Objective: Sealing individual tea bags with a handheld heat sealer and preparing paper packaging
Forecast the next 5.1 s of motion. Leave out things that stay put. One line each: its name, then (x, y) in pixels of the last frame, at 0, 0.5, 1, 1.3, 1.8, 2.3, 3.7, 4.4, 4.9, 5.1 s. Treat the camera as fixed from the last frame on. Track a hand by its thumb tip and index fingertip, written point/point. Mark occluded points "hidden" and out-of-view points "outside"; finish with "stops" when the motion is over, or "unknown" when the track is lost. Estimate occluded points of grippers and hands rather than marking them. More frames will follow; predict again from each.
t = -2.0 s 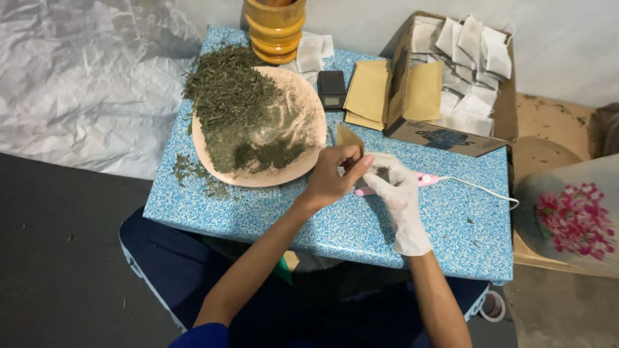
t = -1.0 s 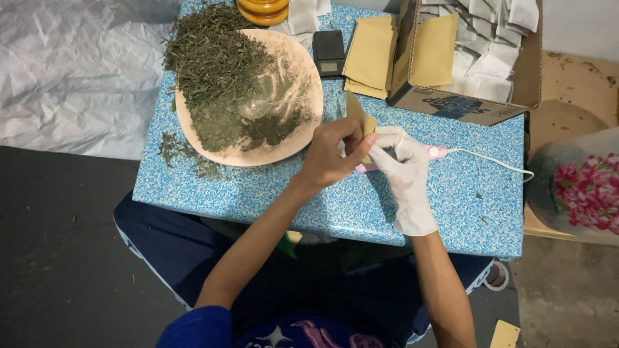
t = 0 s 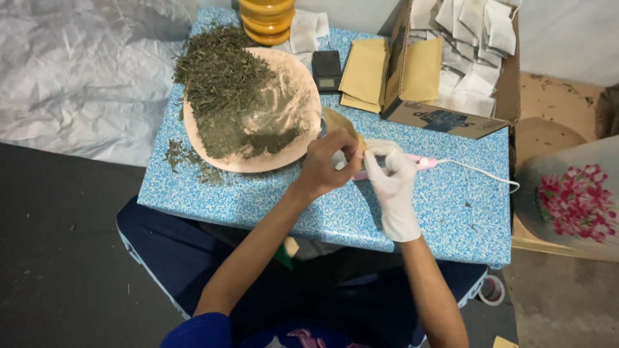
brown kraft paper pouch: (342, 128) (342, 123) (342, 130) (339, 135) (365, 134) (346, 132) (348, 129) (332, 125) (334, 125) (341, 125)
white tea bag: (339, 159) (339, 159) (339, 159) (339, 159) (339, 159) (339, 159) (339, 159) (335, 165) (360, 128) (365, 123)
left hand: (362, 149)/(354, 155) (360, 151)/(353, 145) (358, 154)/(358, 145) (360, 152)/(363, 143) (366, 158)/(380, 120) (362, 143)/(387, 113) (361, 147)/(354, 103) (354, 137)/(343, 91) (366, 155)/(348, 88) (366, 156)/(352, 90)
right hand: (365, 150)/(363, 161) (356, 151)/(359, 155) (370, 154)/(375, 160) (373, 147)/(373, 157) (386, 144)/(387, 143) (370, 144)/(374, 142) (386, 142)/(372, 131) (339, 158)/(355, 131) (362, 122)/(370, 116) (375, 120)/(379, 119)

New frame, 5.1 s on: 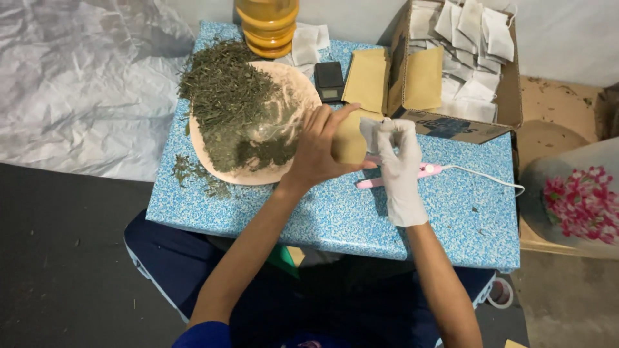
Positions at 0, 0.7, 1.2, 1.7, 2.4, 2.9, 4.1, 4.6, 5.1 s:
brown kraft paper pouch: (349, 137) (357, 141) (361, 134) (355, 125) (353, 121) (355, 126) (355, 128) (346, 123) (352, 128)
white tea bag: (372, 133) (383, 132) (394, 131) hidden hidden hidden hidden hidden hidden
left hand: (374, 167)/(360, 102) (374, 169)/(368, 110) (376, 158)/(356, 118) (371, 148)/(355, 154) (369, 145)/(355, 152) (364, 141)/(353, 156) (364, 140)/(359, 150) (365, 140)/(358, 152) (365, 147)/(357, 148)
right hand: (381, 130)/(385, 130) (376, 140)/(376, 157) (381, 136)/(382, 140) (367, 147)/(369, 148) (364, 145)/(368, 153) (365, 146)/(369, 156) (351, 156)/(365, 138) (359, 147)/(365, 136) (367, 146)/(365, 148)

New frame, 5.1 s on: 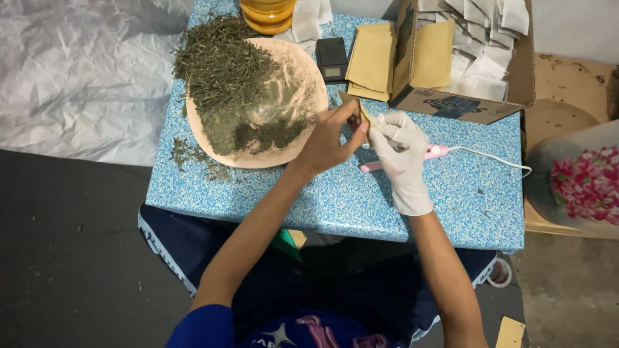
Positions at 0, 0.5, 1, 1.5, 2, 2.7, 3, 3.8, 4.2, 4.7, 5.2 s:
brown kraft paper pouch: (356, 106) (351, 103) (344, 107) (358, 113) (369, 114) (363, 130) (361, 125) (354, 116) (353, 115) (355, 116) (350, 111)
left hand: (369, 127)/(360, 128) (364, 128)/(357, 129) (366, 138)/(354, 141) (368, 140)/(355, 143) (367, 139)/(383, 105) (375, 140)/(383, 105) (381, 133)/(380, 99) (376, 132)/(366, 85) (370, 130)/(363, 84) (368, 129)/(365, 83) (365, 121)/(357, 76)
right hand: (371, 126)/(369, 128) (358, 130)/(363, 116) (372, 130)/(369, 113) (380, 124)/(378, 108) (382, 126)/(379, 131) (368, 129)/(373, 130) (378, 122)/(381, 108) (405, 114)/(432, 94) (398, 115)/(419, 97) (387, 120)/(403, 96) (378, 125)/(409, 94)

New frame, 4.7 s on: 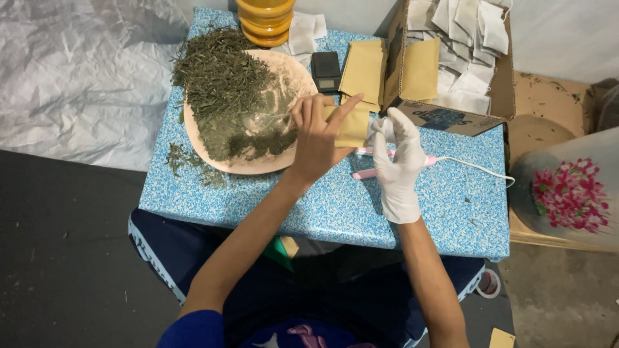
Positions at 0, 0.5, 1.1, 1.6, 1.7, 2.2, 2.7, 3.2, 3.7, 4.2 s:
white tea bag: (381, 129) (377, 124) (372, 129) (369, 129) (368, 131) (363, 126) (366, 131) hidden hidden hidden
left hand: (361, 139)/(358, 95) (358, 131)/(351, 89) (364, 140)/(355, 96) (368, 140)/(356, 96) (366, 136)/(356, 95) (360, 135)/(346, 96) (372, 144)/(356, 95) (371, 143)/(362, 101) (367, 150)/(365, 105) (360, 141)/(358, 104)
right hand: (379, 131)/(394, 109) (371, 135)/(400, 106) (363, 153)/(394, 103) (357, 148)/(391, 99) (359, 153)/(383, 106) (367, 142)/(381, 106) (361, 151)/(366, 126) (353, 147)/(348, 134) (354, 151)/(346, 134) (344, 156)/(347, 131)

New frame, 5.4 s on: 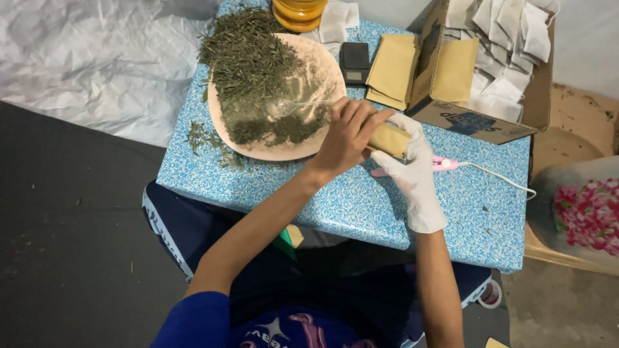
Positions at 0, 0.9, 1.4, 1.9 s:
brown kraft paper pouch: (383, 137) (377, 125) (386, 137) (379, 124)
left hand: (389, 135)/(392, 110) (382, 127)/(384, 91) (389, 129)/(392, 111) (388, 137)/(384, 90)
right hand: (365, 159)/(387, 119) (408, 151)/(420, 132) (385, 155)/(390, 109) (373, 138)/(395, 109)

